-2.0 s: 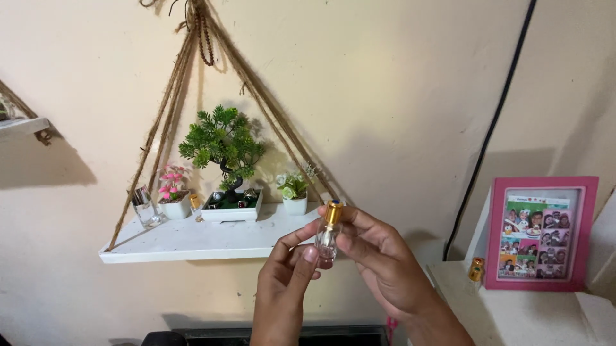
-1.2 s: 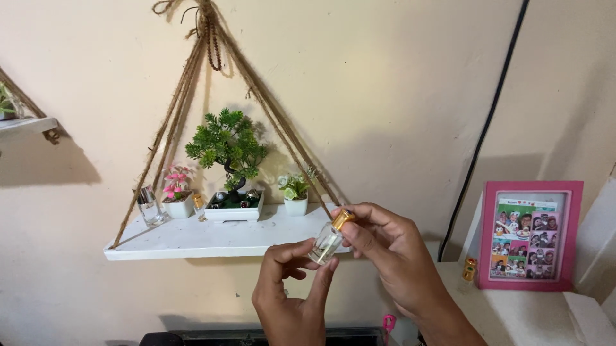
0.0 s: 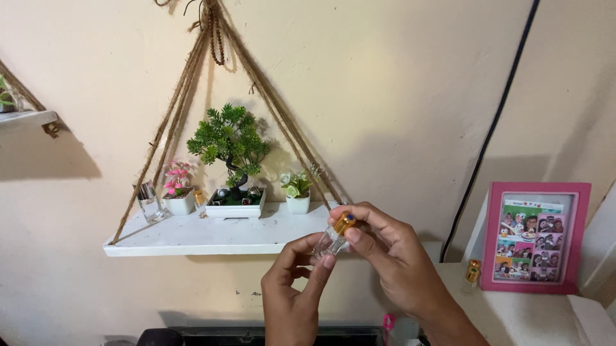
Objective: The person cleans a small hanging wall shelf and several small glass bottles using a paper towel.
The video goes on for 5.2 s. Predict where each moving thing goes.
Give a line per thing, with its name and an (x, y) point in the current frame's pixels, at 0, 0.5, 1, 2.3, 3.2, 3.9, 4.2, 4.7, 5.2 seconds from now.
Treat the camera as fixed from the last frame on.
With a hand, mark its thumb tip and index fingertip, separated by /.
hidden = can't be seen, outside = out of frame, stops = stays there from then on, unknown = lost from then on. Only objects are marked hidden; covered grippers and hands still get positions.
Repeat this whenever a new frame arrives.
small glass bottle with gold cap: (333, 236) (331, 238) (333, 242) (343, 245) (357, 243) (357, 246) (382, 244) (446, 263) (445, 255)
left hand: (332, 258)/(324, 239) (340, 256)/(321, 247) (333, 264)/(316, 242) (337, 268)/(324, 245) (354, 279)/(340, 249) (359, 269)/(350, 247) (389, 267)/(374, 244) (448, 278)/(434, 261) (444, 267)/(436, 249)
right hand: (350, 228)/(331, 217) (333, 239)/(326, 222) (344, 241)/(327, 231) (355, 245)/(348, 228) (373, 220)/(354, 220) (370, 234)/(353, 220) (388, 239)/(375, 222) (491, 229)/(479, 219) (499, 240)/(482, 233)

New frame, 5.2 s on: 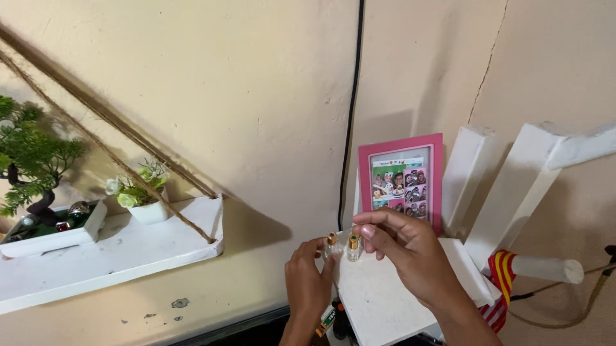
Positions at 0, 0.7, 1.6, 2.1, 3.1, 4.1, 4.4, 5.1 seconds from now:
small glass bottle with gold cap: (331, 246) (342, 240) (347, 249) stops
left hand: (333, 258)/(324, 240) (343, 256)/(334, 234) (111, 293)/(115, 278) outside outside outside (1, 290)/outside (7, 307)/(7, 291)
right hand: (367, 228)/(354, 222) (366, 227)/(353, 220) (200, 263)/(192, 253) (44, 320)/(57, 296) (43, 324)/(59, 291) (56, 319)/(75, 288) (64, 319)/(76, 286) (50, 322)/(67, 285)

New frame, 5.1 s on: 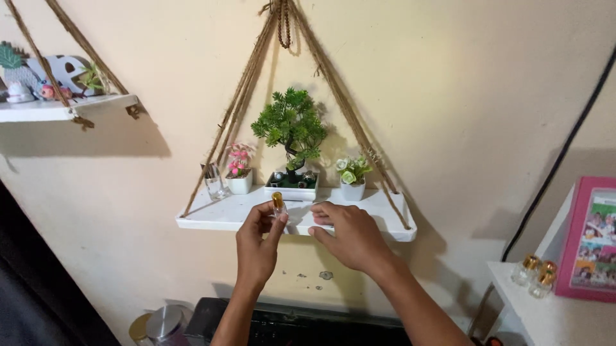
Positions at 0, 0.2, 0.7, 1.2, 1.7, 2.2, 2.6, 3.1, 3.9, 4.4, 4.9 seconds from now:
small glass bottle with gold cap: (278, 205) (272, 213) (283, 240) (299, 240) (302, 245) (301, 241) (301, 246) (301, 249) (308, 247) stops
left hand: (284, 215)/(281, 206) (277, 223)/(275, 214) (292, 251)/(282, 234) (289, 267)/(280, 247) (295, 267)/(276, 251) (280, 258)/(271, 234) (286, 262)/(276, 234) (295, 267)/(283, 247) (303, 274)/(287, 253) (299, 271)/(284, 253) (298, 266)/(289, 248)
right hand: (309, 232)/(315, 214) (304, 235)/(309, 215) (284, 237)/(285, 228) (314, 230)/(297, 226) (310, 243)/(302, 233) (314, 245)/(306, 232) (312, 253)/(307, 238) (310, 250)/(308, 231) (317, 242)/(307, 223) (318, 239)/(306, 219) (311, 246)/(302, 229)

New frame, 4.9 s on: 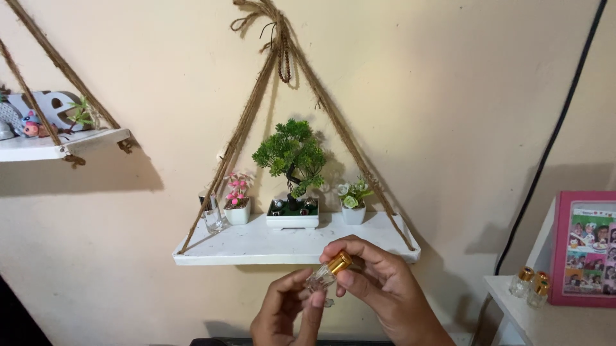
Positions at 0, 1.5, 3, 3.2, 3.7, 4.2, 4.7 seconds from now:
small glass bottle with gold cap: (328, 272) (335, 276) (524, 293) (529, 290) (525, 277) (522, 275) hidden
left hand: (319, 294)/(307, 274) (332, 299)/(312, 281) (524, 306)/(509, 290) (524, 303)/(515, 288) (525, 293)/(503, 264) (520, 294)/(506, 263) (491, 284)/(477, 254)
right hand: (342, 273)/(327, 255) (355, 270)/(347, 246) (605, 288)/(590, 272) outside/(602, 280) outside/(600, 277) (608, 281)/(591, 270) (547, 267)/(533, 258)

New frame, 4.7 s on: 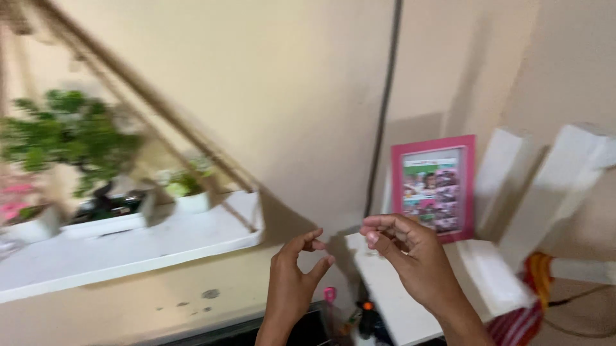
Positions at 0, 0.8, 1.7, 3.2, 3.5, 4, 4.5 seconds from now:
larger glass bottle with silver cap: outside outside outside outside (92, 323) (122, 322) (152, 338)
left hand: (331, 261)/(321, 231) outside outside outside (72, 326)/(70, 285) outside/(121, 322) outside/(111, 341)
right hand: (371, 235)/(365, 225) (103, 308)/(113, 288) outside outside/(52, 311) (96, 337)/(110, 302) (125, 334)/(136, 285) (176, 323)/(192, 273)

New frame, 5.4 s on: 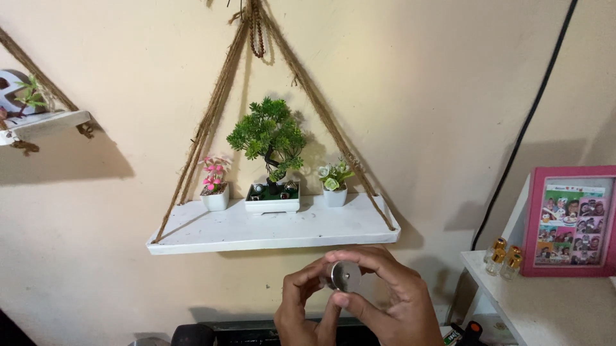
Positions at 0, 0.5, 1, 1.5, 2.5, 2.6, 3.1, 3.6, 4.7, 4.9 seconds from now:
larger glass bottle with silver cap: (340, 276) (337, 273) (344, 261) (350, 258) (339, 242) (338, 244) (342, 243) (349, 245) (352, 258) (352, 259)
left hand: (342, 287)/(321, 268) (329, 286)/(312, 264) (329, 283)/(315, 259) (335, 278)/(317, 251) (325, 260)/(312, 237) (324, 261)/(312, 239) (330, 264)/(316, 242) (342, 266)/(326, 236) (336, 283)/(318, 256) (333, 284)/(317, 258)
right hand: (337, 294)/(335, 257) (356, 283)/(357, 251) (371, 257)/(366, 228) (366, 252)/(363, 231) (357, 242)/(355, 215) (356, 243)/(354, 211) (358, 240)/(356, 219) (362, 247)/(359, 215) (377, 258)/(370, 228) (378, 264)/(372, 225)

